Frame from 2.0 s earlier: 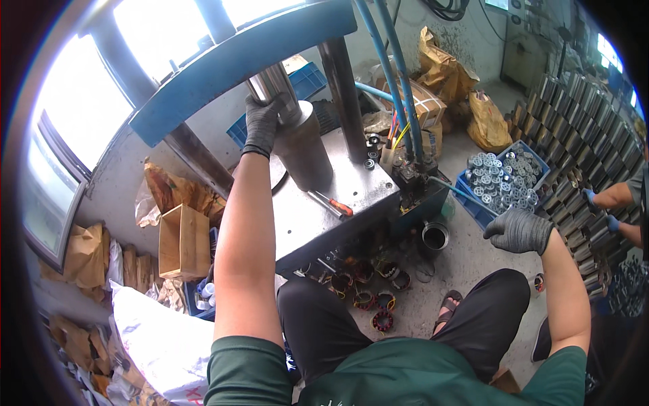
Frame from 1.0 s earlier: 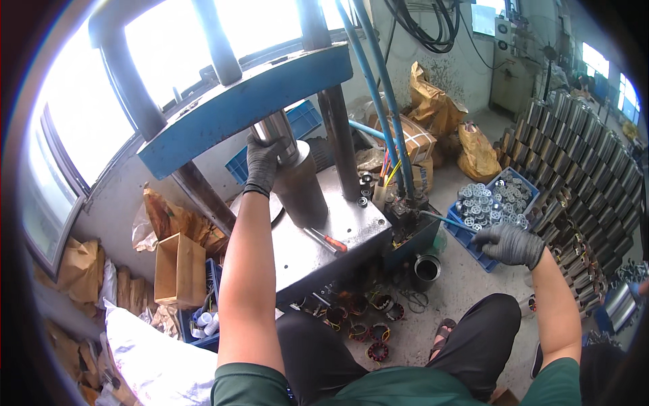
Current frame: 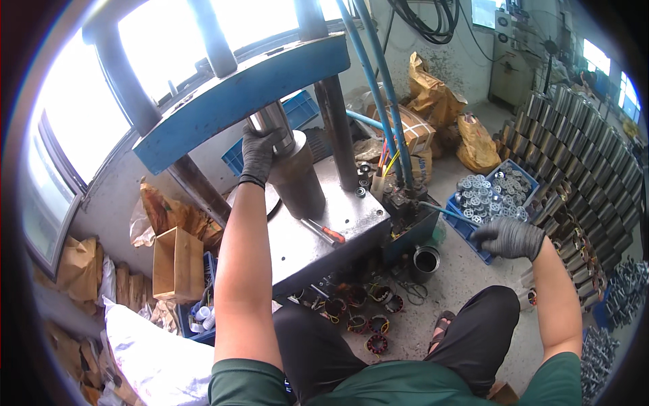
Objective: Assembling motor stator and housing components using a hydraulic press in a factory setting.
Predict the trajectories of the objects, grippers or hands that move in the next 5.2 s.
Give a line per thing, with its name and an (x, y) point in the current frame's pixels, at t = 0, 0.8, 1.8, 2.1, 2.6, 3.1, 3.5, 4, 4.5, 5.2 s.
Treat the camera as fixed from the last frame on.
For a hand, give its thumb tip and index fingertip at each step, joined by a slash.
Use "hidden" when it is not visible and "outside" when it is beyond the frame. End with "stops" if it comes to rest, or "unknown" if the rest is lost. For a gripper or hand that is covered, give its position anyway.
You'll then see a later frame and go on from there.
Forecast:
shiny steel motor housing: (272, 127) (246, 124) (288, 207) (297, 201) (302, 214) (296, 211) (264, 210) (284, 208) (310, 218) (479, 310)
dull steel pressing sleeve: hidden hidden hidden hidden (336, 231) (333, 230) (311, 227) (279, 133) (270, 134) (270, 134)
press control lever with ball knob: (454, 215) (457, 167) (466, 191) (466, 196) (467, 205) stops
left hand: (283, 131)/(265, 124) (258, 124)/(258, 120) (285, 207)/(298, 201) (297, 212)/(310, 204) (300, 216)/(309, 202) (292, 216)/(304, 206) (262, 212)/(277, 203) (283, 213)/(289, 207) (325, 230)/(298, 197) (373, 281)/(383, 267)
right hand: (487, 250)/(476, 244) (449, 83)/(459, 99) (475, 141)/(487, 137) (425, 231)/(420, 198) (328, 250)/(328, 192) (320, 250)/(320, 195) (326, 250)/(327, 206) (272, 153)/(293, 129) (308, 189)/(317, 182) (481, 311)/(476, 312)

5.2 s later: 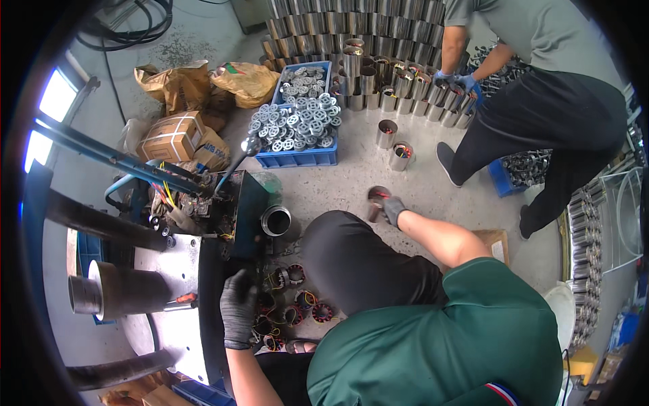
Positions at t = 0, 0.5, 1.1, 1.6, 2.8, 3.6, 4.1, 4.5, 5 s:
shiny steel motor housing: (377, 201) (429, 175) (421, 153) (410, 159) stops
wound stator with coloured wires: hidden hidden hidden hidden hidden (270, 330) (270, 330) (237, 377) (211, 242)
left hand: (253, 291)/(246, 273) (274, 297)/(270, 284) (272, 313)/(266, 298) (265, 305)/(258, 289) (331, 358)/(317, 362) (283, 319)/(273, 323) (286, 322)/(275, 327) (246, 374)/(233, 370) (202, 281)/(161, 273)
right hand: (380, 199)/(377, 203) (425, 180)/(428, 184) (419, 164)/(417, 164) (405, 208)/(404, 204) (322, 195)/(311, 195) (328, 191)/(320, 185) (325, 197)/(317, 190) (273, 251)/(260, 245) (200, 213)/(190, 233)

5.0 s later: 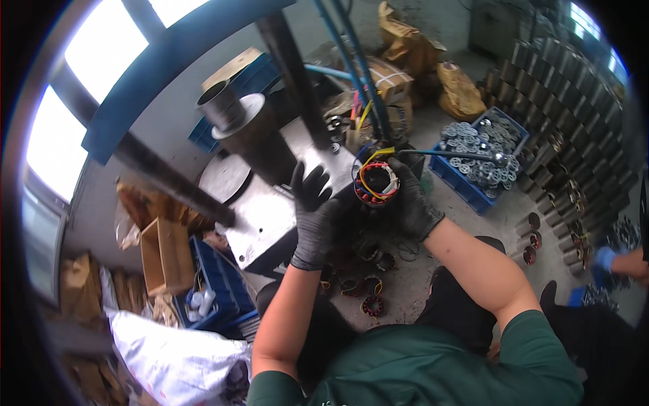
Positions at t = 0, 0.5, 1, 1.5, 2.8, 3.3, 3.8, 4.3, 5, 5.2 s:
wound stator with coloured wires: (376, 183) (375, 185) (372, 198) (389, 194) (378, 197) (377, 198) (368, 203) (378, 198) (266, 95) (208, 77)
left hand: (336, 202)/(302, 164) (356, 199)/(358, 190) (371, 209)/(370, 192) (385, 244)/(395, 229) (375, 214)/(369, 203) (374, 211)/(375, 200) (365, 205)/(352, 188) (373, 219)/(358, 193) (278, 116)/(265, 88) (224, 83)/(212, 78)
right hand: (393, 156)/(365, 161) (383, 179)/(382, 162) (381, 188)/(375, 176) (413, 169)/(384, 160) (390, 183)/(375, 175) (383, 196)/(373, 178) (365, 213)/(359, 186) (375, 181)/(368, 181) (394, 157)/(378, 164) (384, 164)/(372, 172)

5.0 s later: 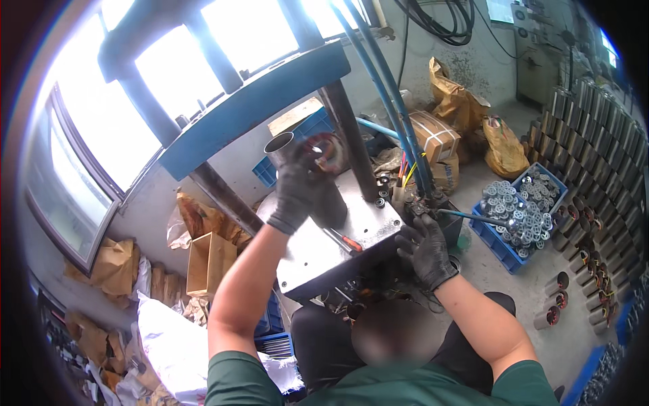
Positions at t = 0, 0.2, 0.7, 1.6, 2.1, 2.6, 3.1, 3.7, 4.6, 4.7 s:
shiny steel motor housing: hidden hidden hidden (286, 346) (309, 358) (305, 354) (232, 270) (292, 120) (260, 116) (261, 116)
wound stator with coloured wires: (322, 155) (275, 130) (282, 136) (278, 137) (278, 137) (278, 137) (278, 137) hidden hidden hidden
press control lever with ball knob: (477, 217) (477, 217) (477, 217) (477, 217) (470, 211) (458, 181) (457, 170) (457, 174) (458, 188) (460, 198)
left hand: (331, 172)/(323, 148) (289, 136)/(278, 129) (287, 137)/(276, 137) (256, 201)/(238, 186) (324, 362)/(312, 361) (313, 355)/(310, 355) (245, 271)/(247, 260) (314, 141)/(286, 99) (278, 111)/(260, 110) (279, 110)/(261, 110)
right hand: (425, 216)/(413, 221) (417, 222)/(408, 228) (410, 224)/(402, 230) (458, 220)/(450, 196) (511, 197)/(507, 185) (468, 109)/(477, 81) (436, 106)/(456, 95) (446, 113)/(462, 100) (456, 138)/(473, 127) (470, 166)/(480, 145)

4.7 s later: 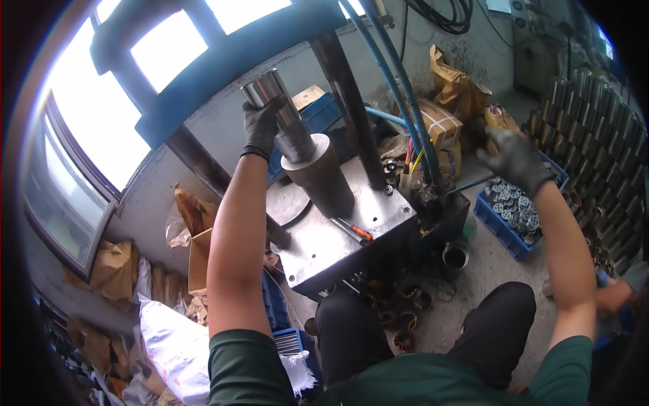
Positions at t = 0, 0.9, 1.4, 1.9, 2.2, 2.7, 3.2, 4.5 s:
shiny steel motor housing: (269, 98) (267, 103) (270, 110) (274, 110) (272, 110) (274, 114) (275, 119) (276, 127)
press control lever with ball knob: (472, 184) (481, 218) (482, 218) (476, 167) (481, 214) (481, 216) (481, 217) (470, 184)
left hand: (283, 97)/(264, 97) (304, 126)/(278, 120) (304, 125)/(281, 119) (307, 125)/(285, 120) (302, 128)/(280, 121) (305, 124)/(281, 120) (296, 123)/(286, 123) (299, 126)/(286, 126)
right hand: (482, 151)/(491, 130) (510, 263)/(507, 258) (509, 258)/(508, 252) (467, 107)/(476, 104) (507, 257)/(505, 248) (504, 254)/(511, 252) (506, 252)/(511, 247) (479, 146)/(480, 128)

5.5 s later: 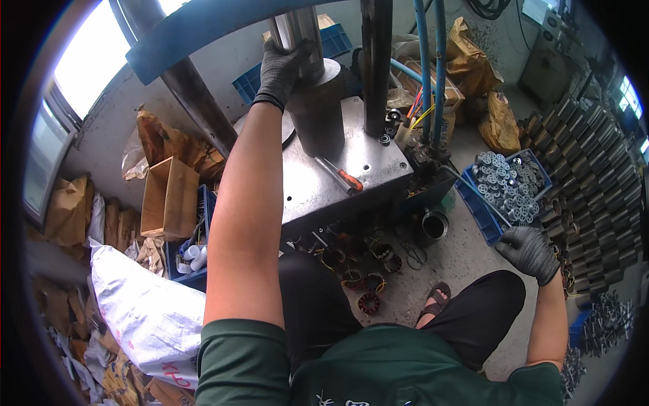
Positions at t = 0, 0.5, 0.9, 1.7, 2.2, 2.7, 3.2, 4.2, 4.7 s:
shiny steel motor housing: (298, 39) (300, 43) (300, 46) (302, 50) (296, 52) (339, 162) (394, 239) (411, 240) (391, 196)
wound stator with coloured wires: hidden hidden hidden hidden hidden (331, 165) (395, 244) (407, 243) (391, 202)
press control lever with ball knob: (481, 197) (482, 188) (482, 189) (491, 164) (486, 131) (490, 180) stops
left hand: (313, 44)/(289, 41) (315, 49)/(293, 46) (315, 51)/(293, 46) (315, 53)/(291, 44) (317, 57)/(290, 48) (376, 197)/(330, 149) (401, 241)/(350, 188) (413, 265)/(372, 193) (417, 251)/(371, 177)
right hand: (500, 248)/(505, 246) (512, 229)/(507, 218) (514, 230)/(506, 220) (520, 129)/(521, 124) (493, 69)/(500, 54) (531, 140)/(535, 123) (439, 306)/(443, 319) (405, 321)/(396, 307) (432, 262)/(454, 215)

